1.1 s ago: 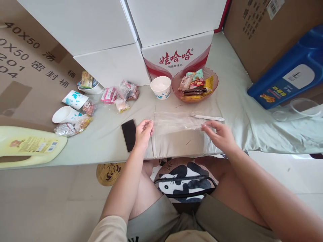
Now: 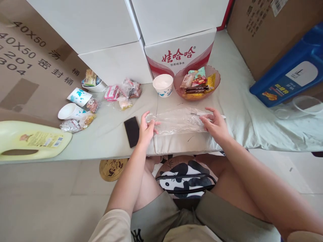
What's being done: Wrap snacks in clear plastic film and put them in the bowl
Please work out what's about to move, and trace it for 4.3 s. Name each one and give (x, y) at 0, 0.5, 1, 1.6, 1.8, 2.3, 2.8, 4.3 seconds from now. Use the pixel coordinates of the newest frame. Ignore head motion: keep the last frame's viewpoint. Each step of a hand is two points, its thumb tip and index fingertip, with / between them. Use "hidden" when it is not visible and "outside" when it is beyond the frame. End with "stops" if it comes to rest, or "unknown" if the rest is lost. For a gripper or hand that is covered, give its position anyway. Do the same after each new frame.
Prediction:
clear plastic film sheet: (178, 122) (178, 127) (178, 130) (181, 130) (182, 130) (182, 130) (187, 141) (186, 126)
left hand: (156, 117)/(150, 113) (155, 124)/(152, 117) (154, 118)/(154, 120) (156, 119)/(156, 126) (158, 123)/(157, 123) (157, 122)/(155, 119) (166, 125)/(164, 115) (183, 126)/(180, 127)
right hand: (199, 118)/(204, 110) (200, 122)/(201, 116) (199, 125)/(197, 125) (206, 114)/(206, 115) (206, 122)/(206, 115) (206, 125)/(207, 117) (200, 138)/(196, 121) (188, 119)/(189, 118)

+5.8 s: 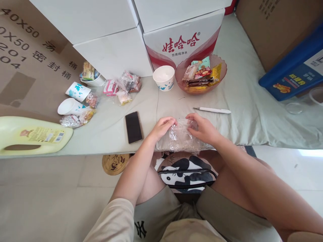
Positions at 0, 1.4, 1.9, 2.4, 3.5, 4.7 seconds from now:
clear plastic film sheet: (181, 135) (184, 122) (181, 125) (183, 118) (176, 119) hidden
left hand: (177, 120)/(176, 126) (174, 120)/(175, 118) (167, 114)/(168, 119) (174, 119)/(166, 115) (178, 118)/(175, 117) unknown
right hand: (190, 129)/(185, 120) (189, 121)/(190, 118) (196, 117)/(190, 125) (195, 116)/(197, 113) (181, 119)/(182, 116) (161, 130)/(158, 131)

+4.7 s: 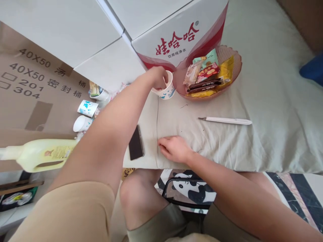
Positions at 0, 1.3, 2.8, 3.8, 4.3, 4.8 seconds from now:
clear plastic film sheet: hidden (118, 113) (158, 126) (159, 123) (158, 122) (171, 132)
small yellow snack packet: hidden (119, 114) (157, 126) (156, 123) (156, 122) (172, 133)
white utility knife: (226, 120) (226, 120) (211, 124) (162, 141) (183, 130) (184, 136)
right hand: (162, 147)/(159, 148) (177, 148)/(174, 147) (214, 127)/(214, 125) (176, 141)/(179, 137) (198, 129)/(197, 124) (189, 134)/(188, 124)

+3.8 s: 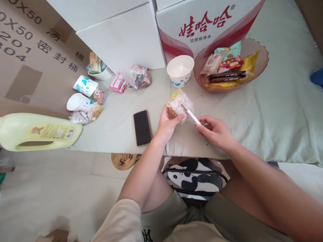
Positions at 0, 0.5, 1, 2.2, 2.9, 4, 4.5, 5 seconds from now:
clear plastic film sheet: (180, 105) (176, 105) (187, 117) (195, 120) (192, 126) (190, 131) (195, 132) (194, 134)
small yellow snack packet: (177, 106) (173, 106) (188, 119) (196, 120) (196, 120) (200, 123) (235, 52) (209, 50)
white utility knife: (195, 119) (213, 112) (229, 111) stops
left hand: (186, 114)/(176, 104) (183, 113)/(167, 98) (186, 120)/(178, 106) (179, 116)/(179, 114) (184, 137)/(184, 140) (180, 116)/(178, 118) (173, 116)/(174, 118) (177, 118)/(176, 119)
right hand: (194, 126)/(194, 124) (213, 117)/(211, 114) (204, 121)/(203, 112) (215, 121)/(211, 113) (218, 129)/(221, 132) (207, 127)/(196, 118) (231, 91)/(236, 80) (210, 122)/(210, 109)

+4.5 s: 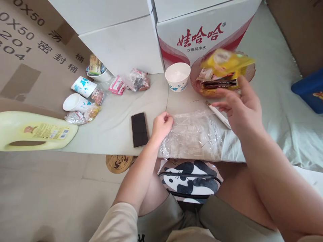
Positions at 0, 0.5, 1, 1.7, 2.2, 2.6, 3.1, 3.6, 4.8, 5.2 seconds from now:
clear plastic film sheet: (191, 134) (190, 136) (190, 134) (192, 134) (186, 132) (191, 130) (191, 129) (215, 164) (196, 117) (198, 120)
small yellow snack packet: (226, 63) (204, 60) stops
left hand: (170, 119)/(171, 121) (174, 120)/(173, 122) (174, 125)/(168, 109) (170, 119)/(167, 114) (163, 115)/(160, 111) (166, 121)/(166, 117) (157, 115)/(156, 116) (175, 121)/(175, 122) (191, 122)/(192, 122) (184, 122)/(183, 123)
right hand: (223, 97)/(227, 88) (205, 126)/(205, 113) (223, 112)/(224, 116) (224, 112)/(233, 102) (215, 123)/(218, 113) (222, 117)/(223, 110) (227, 122)/(233, 123) (220, 117)/(214, 120) (200, 124)/(203, 124) (215, 123)/(216, 124)

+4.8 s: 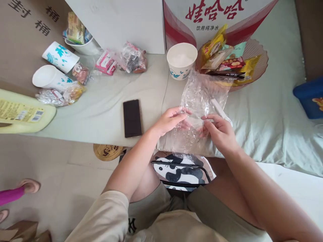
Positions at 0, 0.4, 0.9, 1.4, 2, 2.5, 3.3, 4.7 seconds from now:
clear plastic film sheet: (197, 111) (199, 115) (198, 129) (198, 126) (202, 132) (195, 122) (193, 119) hidden
left hand: (191, 116)/(191, 116) (184, 116)/(182, 116) (191, 119)/(186, 117) (193, 120)/(189, 113) (182, 119)/(180, 125) (182, 120)/(184, 107) (192, 116)/(192, 115) (170, 108)/(173, 112)
right hand: (200, 119)/(202, 119) (218, 120)/(217, 121) (208, 123)/(214, 119) (205, 124)/(207, 123) (220, 122)/(214, 130) (203, 127)/(210, 120) (192, 122)/(200, 117) (149, 51)/(147, 50)

